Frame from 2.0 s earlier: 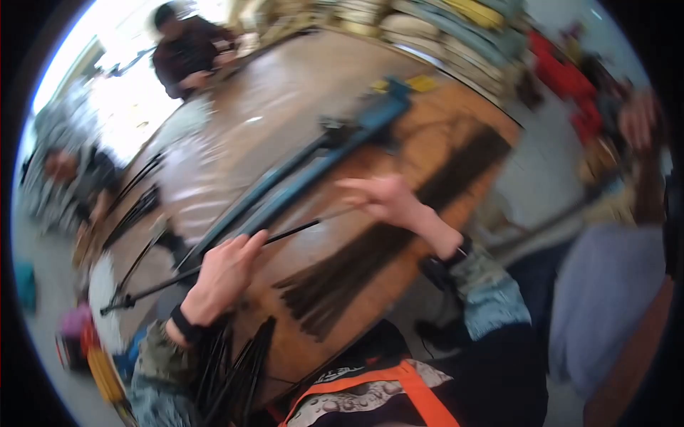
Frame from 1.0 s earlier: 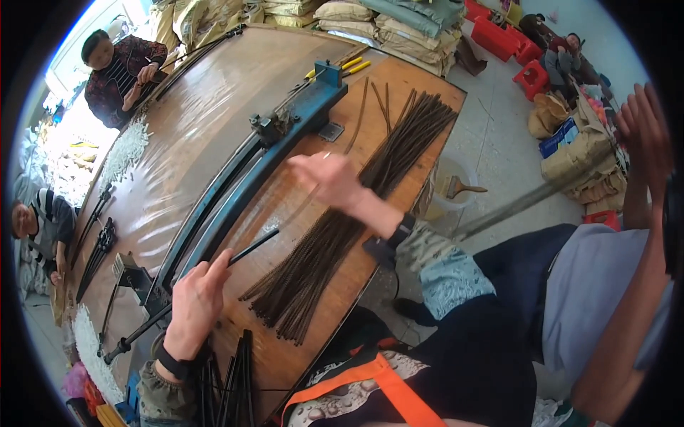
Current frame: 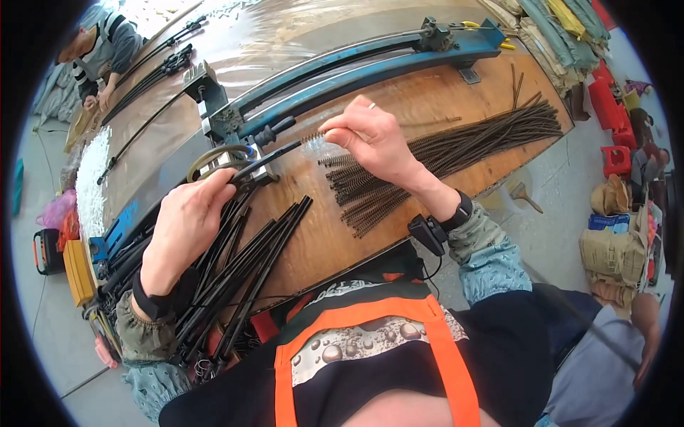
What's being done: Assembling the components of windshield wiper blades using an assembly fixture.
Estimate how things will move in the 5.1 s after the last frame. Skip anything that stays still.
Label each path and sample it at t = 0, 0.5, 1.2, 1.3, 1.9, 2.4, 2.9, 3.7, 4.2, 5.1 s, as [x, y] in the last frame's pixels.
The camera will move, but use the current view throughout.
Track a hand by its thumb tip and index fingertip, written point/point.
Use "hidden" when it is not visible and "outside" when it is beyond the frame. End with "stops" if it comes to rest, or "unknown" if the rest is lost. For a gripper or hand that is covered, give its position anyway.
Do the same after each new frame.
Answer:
black tube shaft: [198, 197] [207, 199] [102, 234] [106, 235] [124, 215] [144, 177] [150, 173] [171, 156] hidden hidden
long coil spring: [369, 127] [353, 146] [149, 76] [145, 78] [250, 86] [316, 66] [292, 73] hidden hidden hidden
left hand: [227, 189]/[234, 171] [213, 197]/[221, 177] [106, 234]/[97, 218] [109, 234]/[101, 218] [137, 200]/[135, 185] [197, 134]/[189, 139] [198, 132]/[191, 137] [191, 133]/[189, 134] [180, 172]/[176, 173] [272, 239]/[266, 240]
right hand: [323, 139]/[320, 126] [332, 138]/[321, 121] [191, 114]/[193, 110] [188, 117]/[190, 113] [291, 63]/[289, 63] [336, 54]/[340, 52] [337, 62]/[327, 54] [306, 129]/[294, 107] [336, 193]/[315, 175] [333, 184]/[336, 184]

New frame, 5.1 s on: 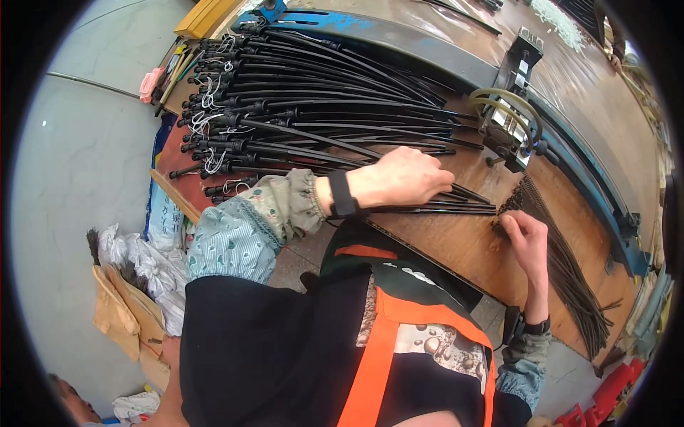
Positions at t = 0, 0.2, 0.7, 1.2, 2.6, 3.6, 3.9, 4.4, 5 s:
black tube shaft: [347, 147] [383, 160] [492, 182] [582, 158] [571, 176] [505, 81] outside [341, 3] [351, 6]
long coil spring: hidden [559, 267] [569, 272] [599, 272] [603, 275] [588, 254] [591, 118] [506, 9] [510, 5]
left hand: [446, 189]/[436, 183] [468, 206]/[461, 199] [514, 201]/[521, 198] [582, 189]/[596, 195] [577, 209]/[585, 212] [542, 143]/[560, 153] [491, 19]/[505, 13] [361, 3]/outside [372, 6]/outside
right hand: [511, 215]/[508, 216] [512, 221]/[509, 219] [534, 234]/[560, 225] [592, 245]/[605, 237] [604, 255]/[599, 263] [570, 210]/[583, 200] [587, 174]/[589, 166] [512, 58]/[510, 59] [512, 57]/[509, 58]

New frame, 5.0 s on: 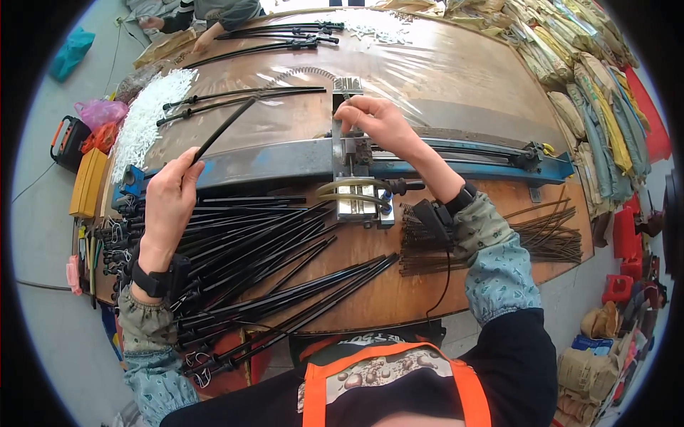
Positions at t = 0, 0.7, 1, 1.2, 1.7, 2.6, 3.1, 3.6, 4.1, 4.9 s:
black tube shaft: [184, 174] [183, 174] [241, 141] [244, 143] [247, 148] [273, 131] [267, 115] [261, 99] [255, 82] [255, 82]
long coil spring: [310, 69] [389, 122] [439, 142] [437, 140] [436, 142] hidden hidden hidden hidden hidden
black tube shaft: hidden hidden hidden hidden hidden hidden [275, 298] [301, 305] [279, 230] [374, 166]
long coil spring: hidden hidden hidden hidden hidden hidden hidden hidden [494, 247] [518, 212]
left hand: [199, 163]/[196, 147] [208, 165]/[209, 150] [314, 142]/[305, 140] [316, 139]/[302, 140] [316, 139]/[305, 142] [310, 137]/[305, 135] [324, 268]/[317, 271] [367, 276]/[364, 270] [387, 251]/[385, 245] [427, 178]/[436, 171]
right hand: [333, 123]/[333, 123] [381, 126]/[387, 126] [465, 141]/[468, 142] [461, 141]/[466, 142] [462, 143]/[464, 140] [415, 218]/[421, 209] [401, 252]/[405, 251] [416, 246]/[409, 244] [429, 260]/[437, 230] [481, 190]/[498, 163]

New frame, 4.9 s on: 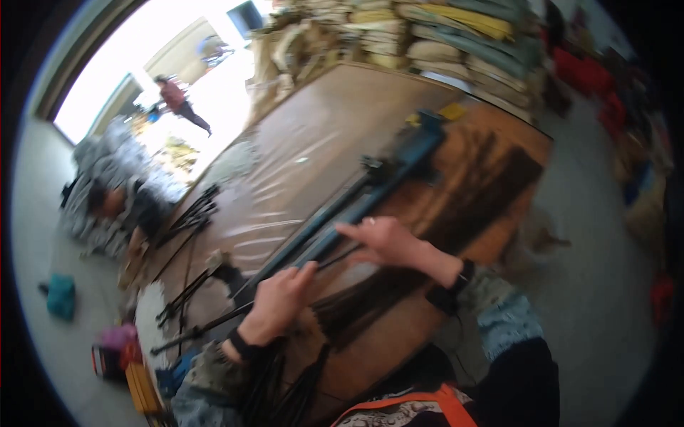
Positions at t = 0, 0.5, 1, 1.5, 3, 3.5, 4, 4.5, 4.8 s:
black tube shaft: [251, 306] [207, 327] [217, 356] [179, 332] [204, 328] [209, 325] [215, 320] hidden hidden
long coil spring: [411, 224] [351, 242] [323, 288] [250, 247] [308, 232] [294, 250] hidden hidden hidden
left hand: [298, 281]/[301, 270] [257, 302]/[261, 287] [245, 336]/[247, 321] [181, 331]/[177, 324] [236, 300]/[232, 305] [238, 300]/[236, 301] [237, 300]/[235, 303] [212, 313]/[209, 312] [332, 375]/[324, 377]
right hand: [359, 243]/[351, 212] [340, 254]/[338, 248] [305, 295]/[295, 282] [299, 262]/[291, 255] [317, 221]/[323, 216] [320, 238]/[306, 233] [312, 290]/[302, 282] [363, 343]/[358, 341] [344, 329]/[342, 325]

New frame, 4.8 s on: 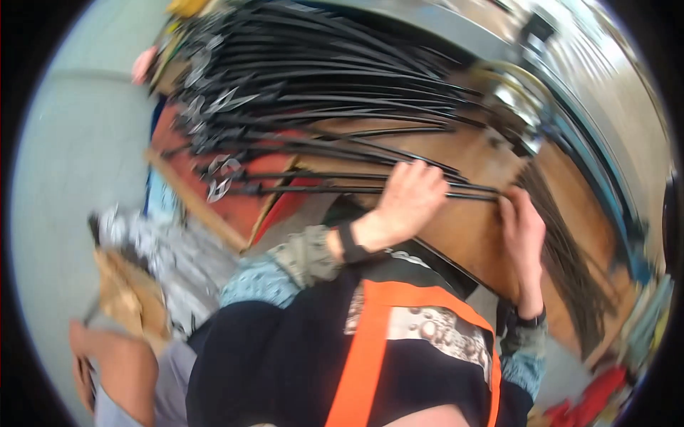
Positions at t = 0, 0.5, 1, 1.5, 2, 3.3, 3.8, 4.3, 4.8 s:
black tube shaft: [358, 191] [337, 207] [456, 178] [585, 153] [585, 154] [523, 83] [509, 88] outside outside
long coil spring: hidden [552, 266] [537, 270] [600, 273] [608, 269] [593, 245] [596, 241] [617, 80] outside
left hand: [438, 197]/[431, 190] [442, 227]/[443, 219] [496, 216]/[496, 212] [579, 179]/[594, 186] [585, 188]/[599, 196] [538, 116]/[570, 137] [509, 107]/[549, 123] outside outside
right hand: [503, 198]/[504, 192] [503, 225]/[506, 212] [502, 230]/[531, 208] [591, 230]/[614, 226] [604, 246]/[608, 246] [586, 216]/[591, 207] [573, 201]/[591, 192] [584, 138]/[587, 128] [508, 26]/[508, 24]

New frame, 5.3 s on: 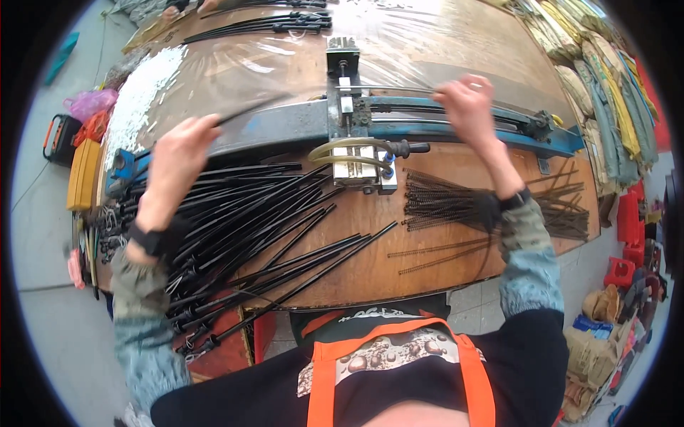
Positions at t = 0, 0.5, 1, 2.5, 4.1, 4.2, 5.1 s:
black tube shaft: [187, 137] [234, 115] [243, 114] hidden hidden hidden hidden
long coil spring: [406, 89] [441, 105] [436, 106] hidden hidden hidden hidden
black tube shaft: [299, 286] [299, 286] [299, 286] [284, 307] [354, 138] [351, 142] [165, 121]
long coil spring: hidden hidden hidden [478, 218] [517, 182] [517, 183] outside
left hand: [208, 127]/[212, 113] [310, 104]/[301, 104] [308, 105]/[301, 106] [360, 264]/[359, 253] [382, 143]/[412, 130] [386, 150]/[417, 136] [183, 107]/[178, 95]
right hand: [434, 94]/[434, 95] [466, 106]/[471, 108] [455, 121]/[453, 105] [410, 216]/[404, 214] [478, 180]/[485, 156] [476, 178]/[483, 154] [345, 88]/[341, 84]

